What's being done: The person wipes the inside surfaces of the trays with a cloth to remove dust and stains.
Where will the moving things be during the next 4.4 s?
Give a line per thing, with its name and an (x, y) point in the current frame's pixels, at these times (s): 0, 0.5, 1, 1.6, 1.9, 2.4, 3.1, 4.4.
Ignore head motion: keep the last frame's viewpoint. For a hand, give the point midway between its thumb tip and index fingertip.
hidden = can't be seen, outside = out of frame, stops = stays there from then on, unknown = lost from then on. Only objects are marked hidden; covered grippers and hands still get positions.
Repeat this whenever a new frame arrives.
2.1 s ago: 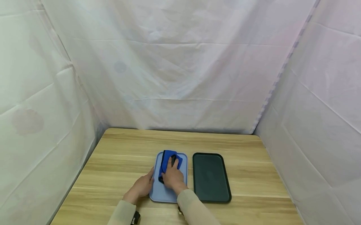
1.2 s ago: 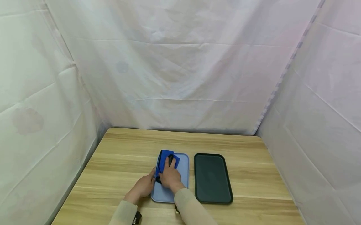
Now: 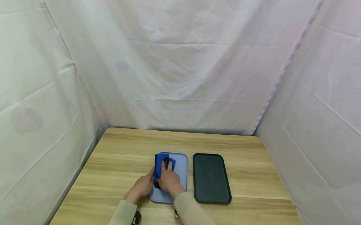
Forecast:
blue cloth with black trim: (164, 169) (164, 171) (163, 174) (162, 178) (163, 179) (163, 180) (165, 181) (172, 182)
right hand: (159, 171) (158, 174) (158, 178) (157, 181) (157, 183) (160, 185) (162, 187) (170, 188)

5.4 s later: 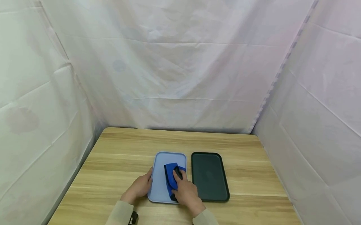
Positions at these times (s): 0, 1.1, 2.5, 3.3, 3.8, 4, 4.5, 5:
blue cloth with black trim: (175, 179) (176, 170) (175, 163) (172, 162) (169, 162) (168, 162) (165, 162) (163, 162)
right hand: (171, 182) (172, 173) (171, 165) (168, 163) (165, 164) (164, 164) (161, 164) (159, 164)

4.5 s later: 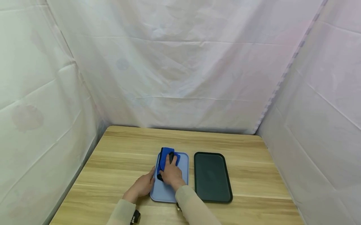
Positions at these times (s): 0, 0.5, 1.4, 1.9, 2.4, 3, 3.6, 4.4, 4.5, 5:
blue cloth with black trim: (168, 162) (166, 162) (165, 166) (165, 170) (164, 174) (164, 177) (165, 179) (169, 180) (170, 180) (174, 180)
right hand: (163, 164) (161, 164) (160, 169) (159, 173) (159, 176) (158, 180) (160, 183) (165, 185) (166, 185) (170, 185)

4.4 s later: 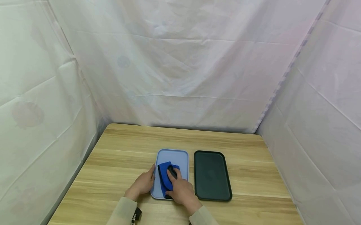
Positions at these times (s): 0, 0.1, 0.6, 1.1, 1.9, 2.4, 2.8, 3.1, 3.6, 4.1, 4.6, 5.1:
blue cloth with black trim: (169, 178) (170, 178) (174, 178) (176, 178) (178, 177) (178, 173) (178, 170) (178, 167) (178, 165) (179, 162) stops
right hand: (165, 183) (166, 183) (170, 183) (172, 183) (174, 180) (174, 177) (175, 173) (175, 171) (175, 167) (175, 165) (174, 163) (172, 163)

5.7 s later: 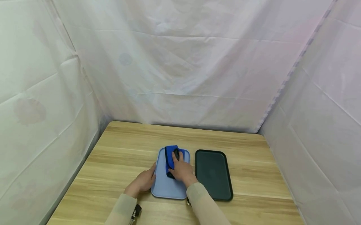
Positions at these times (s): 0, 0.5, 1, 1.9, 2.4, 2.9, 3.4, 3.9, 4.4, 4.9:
blue cloth with black trim: (174, 160) (172, 160) (169, 160) (167, 161) (166, 163) (165, 165) (165, 169) (164, 171) (164, 173) (164, 175)
right hand: (170, 162) (167, 162) (164, 162) (161, 163) (160, 166) (159, 169) (158, 173) (158, 176) (158, 178) (159, 179)

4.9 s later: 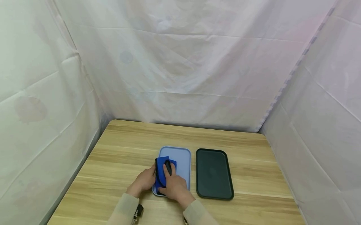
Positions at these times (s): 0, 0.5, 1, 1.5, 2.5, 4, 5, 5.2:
blue cloth with black trim: (165, 174) (167, 174) (170, 175) (173, 175) (179, 176) (180, 168) (181, 164) (180, 163)
right hand: (160, 178) (162, 179) (165, 179) (168, 180) (174, 180) (176, 171) (177, 166) (177, 166)

